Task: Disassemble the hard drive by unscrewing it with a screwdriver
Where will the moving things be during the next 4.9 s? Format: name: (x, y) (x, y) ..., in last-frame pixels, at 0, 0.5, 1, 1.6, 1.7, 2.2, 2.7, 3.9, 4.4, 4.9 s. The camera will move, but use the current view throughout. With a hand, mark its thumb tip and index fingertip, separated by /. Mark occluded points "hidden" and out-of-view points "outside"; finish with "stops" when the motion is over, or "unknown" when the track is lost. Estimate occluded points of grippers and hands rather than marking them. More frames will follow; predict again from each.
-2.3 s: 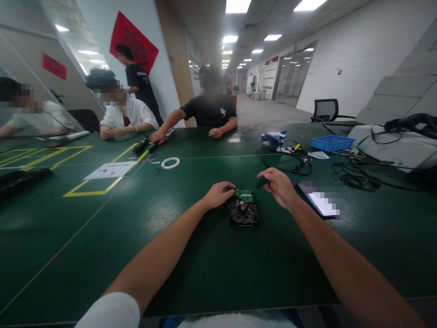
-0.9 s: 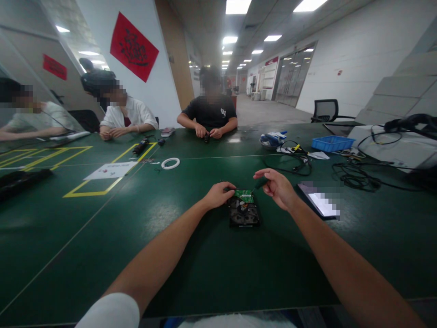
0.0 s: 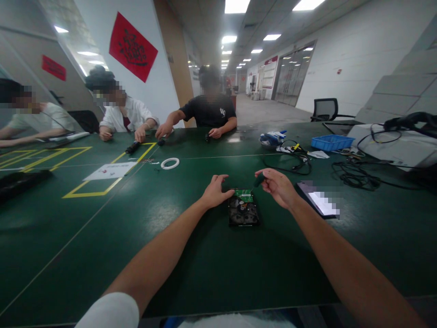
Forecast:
left hand: (233, 191)/(229, 176) (233, 191)/(229, 175) (233, 191)/(238, 188) stops

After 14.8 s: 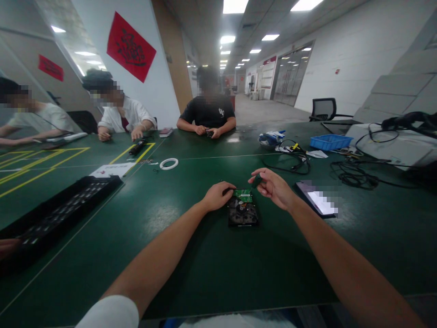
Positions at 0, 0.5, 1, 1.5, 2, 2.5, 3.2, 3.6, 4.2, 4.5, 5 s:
left hand: (232, 191)/(237, 188) (232, 191)/(237, 188) (232, 190)/(236, 187) (232, 190)/(236, 187) (232, 190)/(236, 187) (232, 189)/(229, 177) (230, 188)/(218, 173) (231, 188)/(227, 177) stops

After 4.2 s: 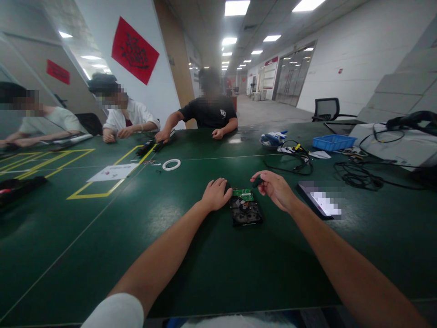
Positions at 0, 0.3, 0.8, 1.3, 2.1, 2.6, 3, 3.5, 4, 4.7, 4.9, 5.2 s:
screwdriver with dark green handle: (257, 182) (253, 184) (254, 181) (256, 178) (262, 175) (262, 176) stops
left hand: (232, 189)/(228, 181) (231, 188)/(228, 181) (231, 189)/(227, 180) (218, 184)/(224, 178) (218, 179)/(220, 181) (219, 181)/(220, 180) (217, 181)/(218, 182) (247, 189)/(247, 190) (249, 192)/(248, 192) (250, 192)/(249, 193) (245, 186)/(245, 188) (240, 184)/(236, 183)
right hand: (260, 176)/(254, 177) (256, 180)/(251, 179) (258, 175)/(255, 176) (262, 172)/(257, 172) (267, 170)/(263, 170) (268, 169)/(264, 170) (269, 169)/(264, 171) (269, 169)/(264, 170) (269, 169)/(265, 170) (269, 169)/(265, 170) (270, 168)/(265, 170) (273, 166)/(265, 170)

